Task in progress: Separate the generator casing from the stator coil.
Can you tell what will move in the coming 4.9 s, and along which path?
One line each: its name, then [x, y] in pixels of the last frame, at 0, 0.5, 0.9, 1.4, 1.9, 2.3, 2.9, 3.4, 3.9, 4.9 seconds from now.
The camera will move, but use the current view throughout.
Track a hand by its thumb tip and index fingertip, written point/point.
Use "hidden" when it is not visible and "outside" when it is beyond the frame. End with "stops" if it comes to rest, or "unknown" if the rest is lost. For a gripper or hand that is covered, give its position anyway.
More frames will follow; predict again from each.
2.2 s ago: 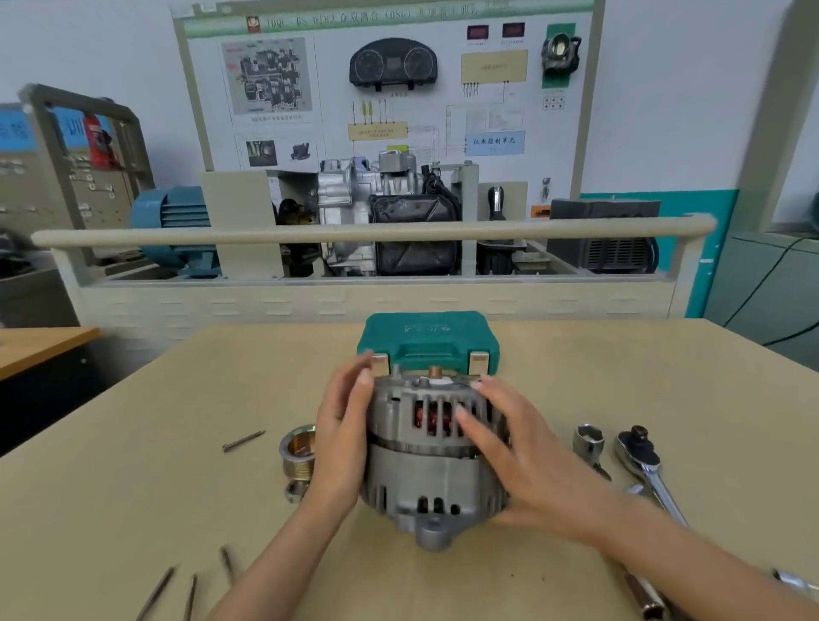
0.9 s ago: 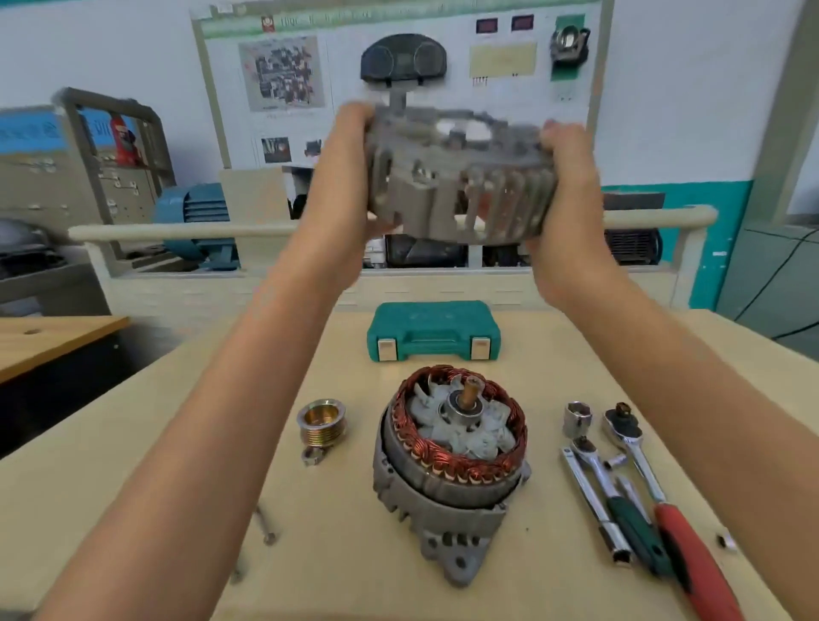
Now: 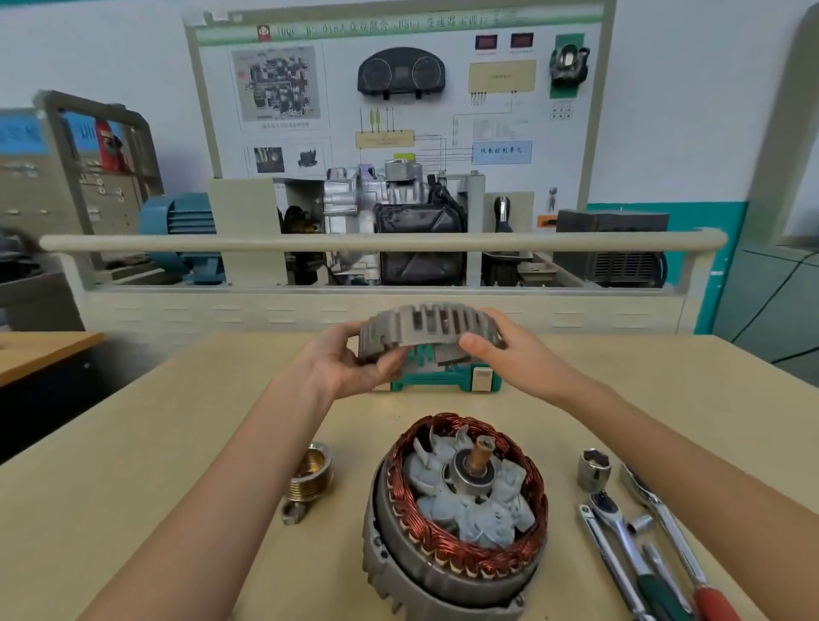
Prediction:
grey slotted rear casing cover: [429, 333] [394, 395] [390, 396] [383, 394] stops
copper stator coil with rotor: [463, 499] [463, 499] [463, 499] [464, 495] [433, 497] [445, 484] [436, 485] [436, 490] [438, 492] [479, 379]
left hand: [386, 320]/[400, 338] [371, 378]/[366, 405] [387, 392]/[398, 396] [433, 558]/[437, 403] [423, 572]/[404, 432] [432, 538]/[409, 426] [415, 541]/[398, 416] [412, 575]/[390, 406] [429, 568]/[397, 421] [485, 350]/[469, 354]
right hand: [458, 333]/[453, 320] [430, 367]/[418, 397] [452, 376]/[438, 402] [503, 618]/[504, 435] [467, 569]/[454, 433] [476, 548]/[457, 431] [460, 551]/[476, 405] [452, 584]/[473, 427] [459, 581]/[465, 427] [507, 350]/[487, 369]

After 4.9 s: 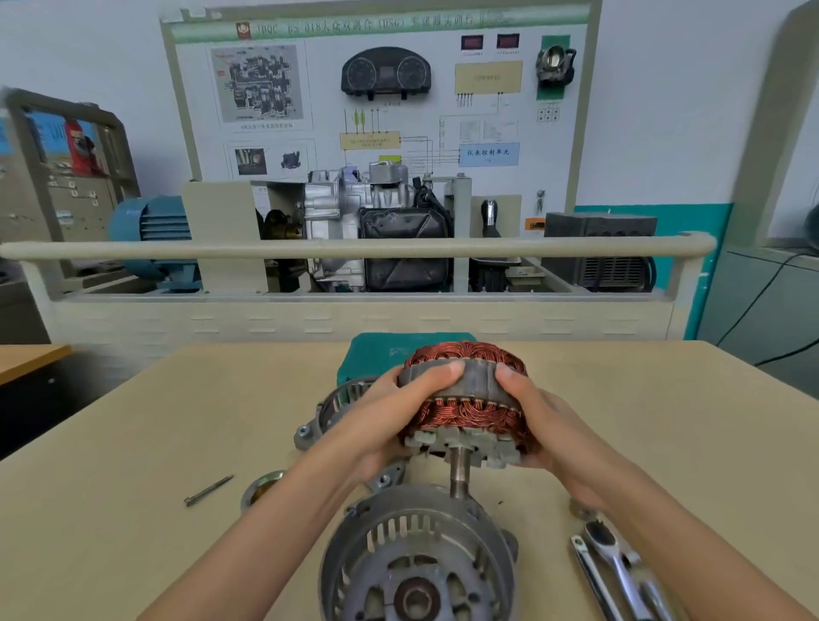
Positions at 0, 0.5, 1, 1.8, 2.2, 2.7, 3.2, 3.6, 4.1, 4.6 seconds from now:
grey front casing with bearing: [417, 566] [417, 566] [417, 566] [368, 582] [348, 584] stops
copper stator coil with rotor: [463, 399] [485, 412] [480, 416] [464, 415] [465, 414] [472, 412] [463, 425] [470, 441] [466, 441] [490, 454]
left hand: [469, 371]/[453, 372] [481, 362]/[472, 396] [470, 371]/[462, 391] [319, 517]/[334, 500] [452, 442]/[425, 354] [464, 435]/[442, 348] [447, 479]/[442, 401] [444, 498]/[447, 422] [434, 489]/[448, 386] [495, 390]/[492, 421]
right hand: [493, 372]/[472, 387] [492, 358]/[487, 407] [490, 356]/[498, 399] [470, 383]/[488, 358] [475, 439]/[485, 357] [478, 431]/[486, 361] [480, 470]/[483, 386] [489, 494]/[475, 401] [481, 492]/[481, 410] [497, 497]/[546, 409]

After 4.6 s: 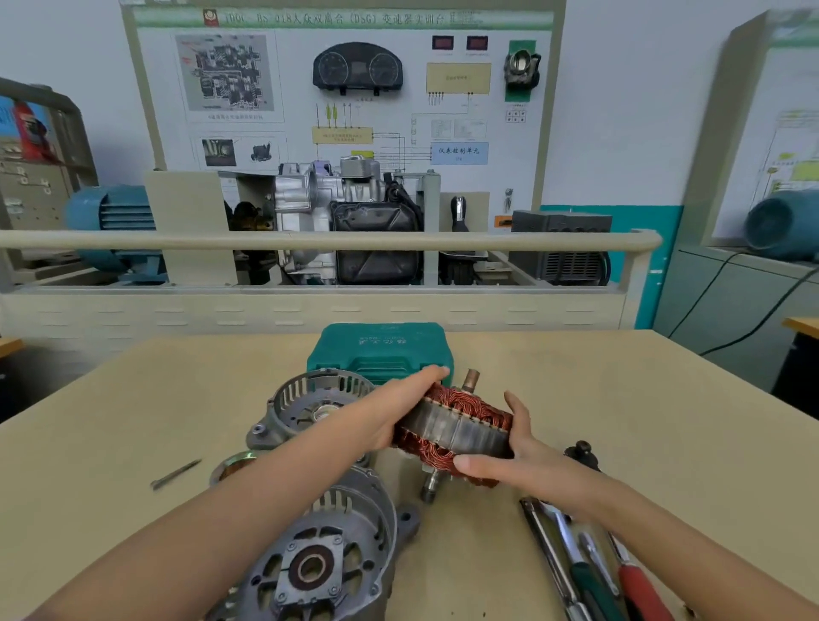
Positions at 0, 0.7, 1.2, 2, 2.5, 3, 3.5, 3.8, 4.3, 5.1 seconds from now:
copper stator coil with rotor: [452, 433] [446, 416] [449, 423] [455, 429] [430, 418] [437, 417] stops
left hand: [455, 371]/[453, 401] [425, 370]/[440, 375] [435, 407]/[421, 364] [437, 414]/[424, 390] [409, 417]/[410, 393] [417, 391]/[400, 385] [424, 392]/[400, 380] stops
right hand: [452, 464]/[502, 389] [418, 449]/[473, 400] [454, 430]/[515, 372] [460, 458]/[484, 412] [440, 436]/[463, 394] [451, 420]/[461, 414] [455, 402]/[473, 415] [459, 409]/[483, 414] stops

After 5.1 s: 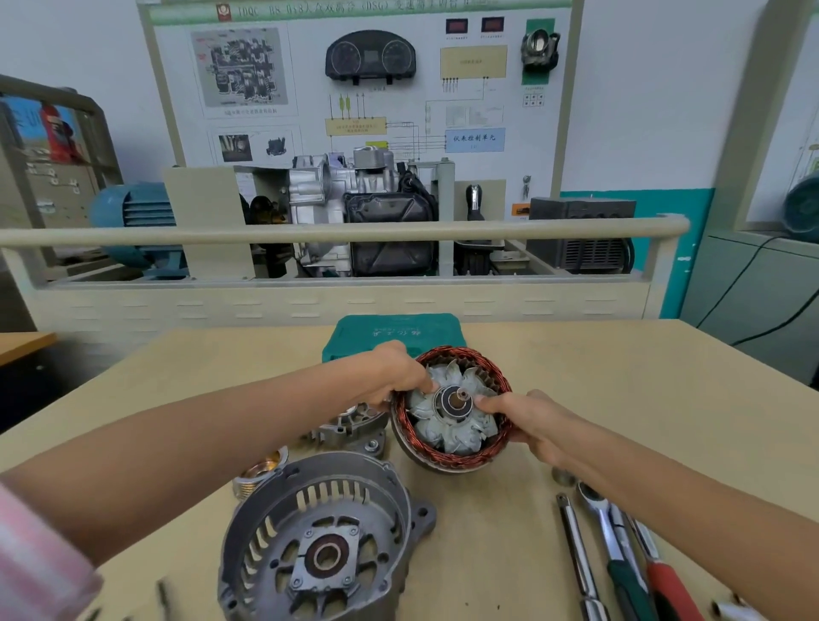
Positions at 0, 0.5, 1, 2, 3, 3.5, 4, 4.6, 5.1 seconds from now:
copper stator coil with rotor: [452, 408] [452, 411] [453, 410] [453, 417] [464, 422] [454, 420] [472, 432] [479, 399] [454, 428]
left hand: [435, 384]/[412, 367] [433, 387]/[414, 375] [432, 381]/[405, 365] [432, 396]/[413, 386] [426, 344]/[436, 377] [458, 349]/[462, 386] [465, 347]/[463, 381] [444, 317]/[472, 336] [426, 339]/[439, 346]
right hand: [468, 403]/[493, 406] [467, 402]/[483, 409] [472, 406]/[489, 411] [470, 412]/[478, 416] [512, 374]/[499, 383] [482, 386]/[491, 380] [501, 362]/[466, 389] [529, 338]/[507, 347] [486, 351]/[472, 345]

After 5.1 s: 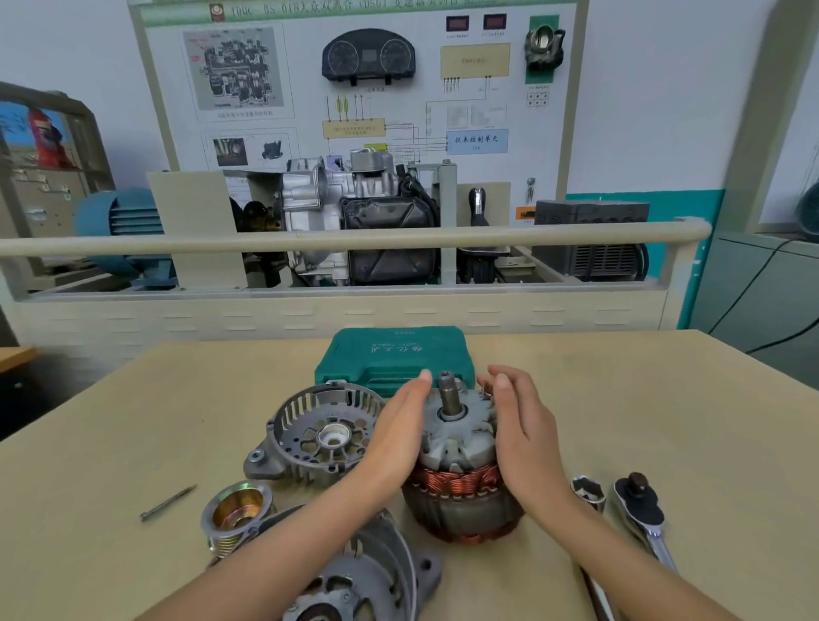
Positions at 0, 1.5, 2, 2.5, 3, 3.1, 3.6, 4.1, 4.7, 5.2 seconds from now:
copper stator coil with rotor: [461, 467] [470, 467] [468, 464] [472, 477] [473, 479] [474, 479] [476, 481] [463, 472] [453, 442] [441, 433]
left hand: [427, 363]/[443, 367] [443, 359]/[444, 357] [443, 392]/[467, 427] [452, 448]/[446, 438] [451, 452]/[442, 439] [450, 453]/[440, 440] [455, 346]/[480, 389] [436, 321]/[451, 384] [388, 357]/[412, 374] [407, 357]/[420, 391]
right hand: [498, 378]/[481, 370] [456, 460]/[523, 392] [470, 398]/[467, 434] [489, 459]/[478, 461] [488, 465]/[490, 452] [485, 462]/[489, 448] [500, 426]/[480, 463] [507, 422]/[473, 449] [471, 377]/[473, 388] [427, 416]/[443, 423]

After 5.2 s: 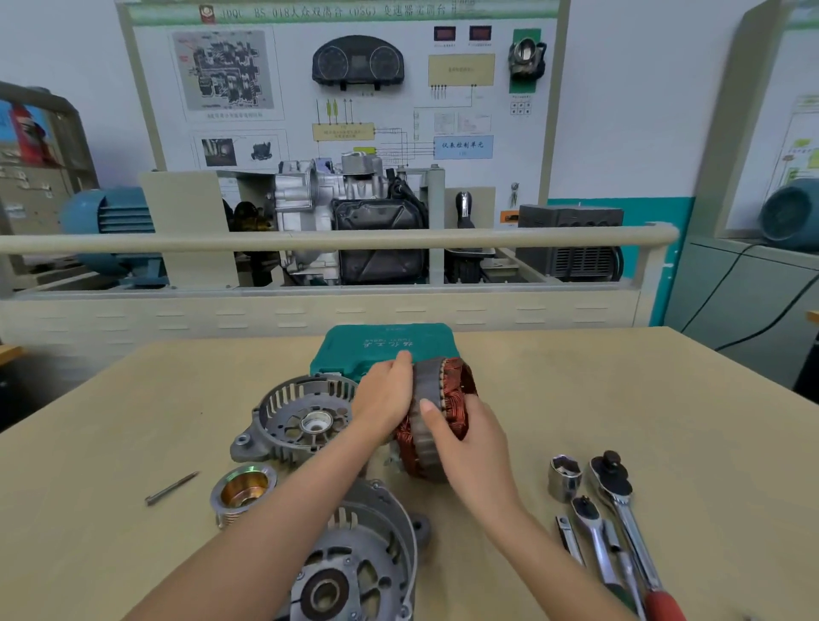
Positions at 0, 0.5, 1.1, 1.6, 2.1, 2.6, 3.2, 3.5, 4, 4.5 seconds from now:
copper stator coil with rotor: [434, 417] [440, 422] [450, 420] [442, 423] [438, 423] [424, 418] [416, 414] stops
left hand: [401, 349]/[413, 381] [453, 369]/[415, 381] [435, 391]/[427, 369] [427, 402]/[424, 351] [401, 411]/[389, 388] [386, 420]/[367, 397] [381, 416]/[367, 390] [422, 370]/[421, 371] [423, 372]/[437, 363] [426, 380]/[444, 366]
right hand: [422, 401]/[435, 407] [486, 388]/[490, 389] [452, 412]/[460, 445] [427, 407]/[446, 440] [425, 425]/[433, 436] [415, 425]/[414, 432] [399, 412]/[404, 428] [401, 404]/[410, 402] [389, 406]/[395, 399] [388, 410]/[394, 393]

